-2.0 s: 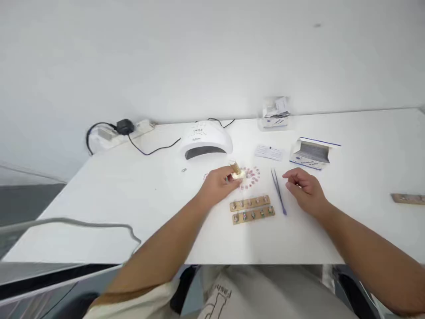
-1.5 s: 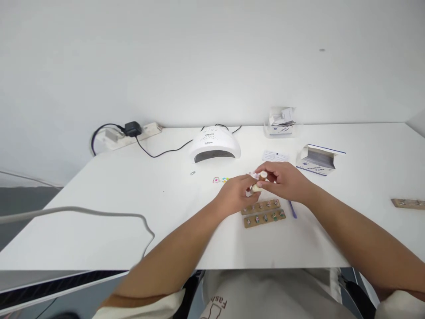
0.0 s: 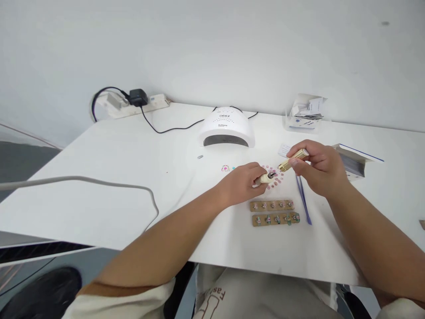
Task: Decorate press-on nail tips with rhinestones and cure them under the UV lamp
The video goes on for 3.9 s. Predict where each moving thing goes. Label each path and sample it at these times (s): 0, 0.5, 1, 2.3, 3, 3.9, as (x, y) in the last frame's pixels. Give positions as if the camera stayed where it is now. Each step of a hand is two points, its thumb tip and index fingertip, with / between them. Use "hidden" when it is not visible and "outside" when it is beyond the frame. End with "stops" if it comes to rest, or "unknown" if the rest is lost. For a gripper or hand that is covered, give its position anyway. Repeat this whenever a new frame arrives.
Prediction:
cream gel polish bottle: (265, 178) (244, 179) (239, 169) stops
gold polish cap with brush: (292, 160) (268, 191) (263, 189) (261, 187) (265, 182) (262, 184)
left hand: (264, 185)/(263, 185) (246, 185)/(248, 183) (241, 174)/(239, 176) stops
right hand: (287, 160)/(288, 161) (263, 194)/(265, 195) (257, 191)/(262, 194) (257, 188)/(260, 192) (260, 181)/(262, 183) (258, 185)/(260, 189)

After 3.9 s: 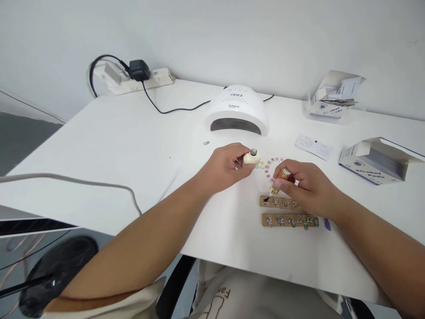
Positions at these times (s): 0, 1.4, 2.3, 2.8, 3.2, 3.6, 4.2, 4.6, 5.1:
cream gel polish bottle: (251, 159) (261, 176) (263, 179) (263, 177) (255, 168) (254, 164) (253, 165) (254, 165) (259, 174)
gold polish cap with brush: (280, 180) (312, 161) (286, 171) (319, 158) (295, 179) (288, 180) (287, 180) (292, 174) (324, 154)
left hand: (253, 165)/(252, 164) (262, 182)/(266, 176) (261, 183)/(266, 179) (261, 183)/(267, 176) (256, 174)/(259, 171) (254, 171)/(258, 168) (253, 171)/(257, 168) (254, 170)/(257, 168) (258, 179)/(262, 175)
right hand: (275, 181)/(276, 185) (305, 162)/(302, 159) (280, 173)/(282, 172) (312, 155)/(311, 158) (288, 179)/(291, 183) (282, 182)/(286, 186) (281, 182)/(286, 188) (285, 173)/(289, 179) (321, 149)/(316, 153)

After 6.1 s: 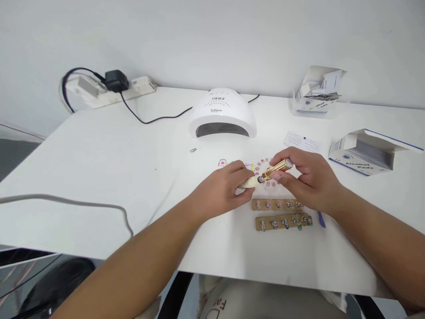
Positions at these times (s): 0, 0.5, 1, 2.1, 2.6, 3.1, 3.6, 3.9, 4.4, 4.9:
gold polish cap with brush: (277, 169) (291, 161) (300, 156) (285, 181) (286, 178) (284, 182) (289, 177) (284, 181) (307, 160) (294, 160)
right hand: (270, 172)/(271, 171) (283, 161)/(284, 162) (292, 153)/(293, 159) (278, 184)/(285, 188) (278, 180)/(285, 185) (277, 183)/(285, 188) (280, 178)/(285, 183) (277, 183)/(282, 187) (298, 158)/(301, 165) (286, 161)/(286, 160)

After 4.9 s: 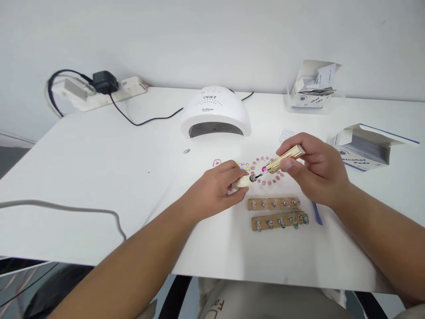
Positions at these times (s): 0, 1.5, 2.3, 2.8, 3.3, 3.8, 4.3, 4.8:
gold polish cap with brush: (286, 159) (302, 157) (288, 176) (293, 173) (289, 172) (303, 152) (283, 161) (268, 174)
right hand: (277, 160)/(278, 158) (293, 154)/(297, 161) (284, 179)/(290, 182) (286, 173)/(292, 177) (283, 173)/(288, 176) (297, 149)/(295, 156) (276, 166)/(275, 161) (260, 179)/(261, 177)

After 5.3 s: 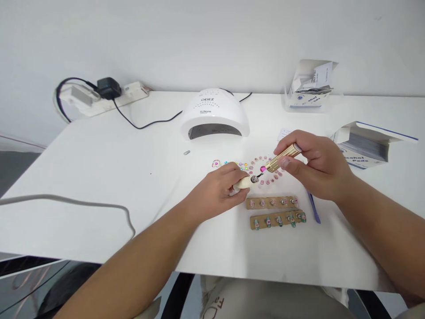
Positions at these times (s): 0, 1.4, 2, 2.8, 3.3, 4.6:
gold polish cap with brush: (284, 157) (295, 177) (295, 173) (294, 175) (298, 168) (267, 178)
right hand: (276, 159)/(277, 161) (290, 180)/(299, 182) (291, 178)/(298, 179) (289, 178)/(299, 180) (292, 170)/(298, 172) (261, 182)/(262, 178)

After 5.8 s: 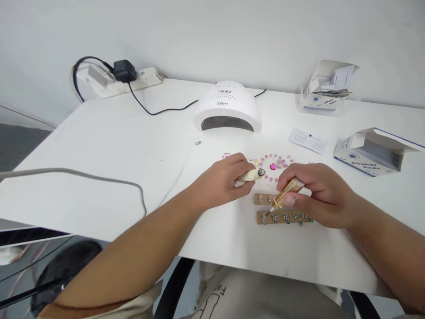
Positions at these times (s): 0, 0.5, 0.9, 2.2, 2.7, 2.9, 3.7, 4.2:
cream gel polish bottle: (252, 175) (249, 172) (250, 172) (254, 167) (257, 171) stops
gold polish cap with brush: (288, 192) (275, 204) (275, 199) (308, 169) (339, 140) (342, 136) (360, 126) (364, 125)
left hand: (249, 181)/(254, 178) (247, 177)/(251, 177) (247, 178)/(251, 176) (255, 174)/(256, 167) (252, 186)/(252, 158) (194, 244)/(207, 229) unknown
right hand: (282, 196)/(283, 199) (268, 210)/(271, 212) (270, 201)/(272, 203) (299, 169)/(298, 173) (336, 133)/(328, 141) (343, 126)/(333, 135) (364, 115)/(349, 122) (369, 112)/(351, 122)

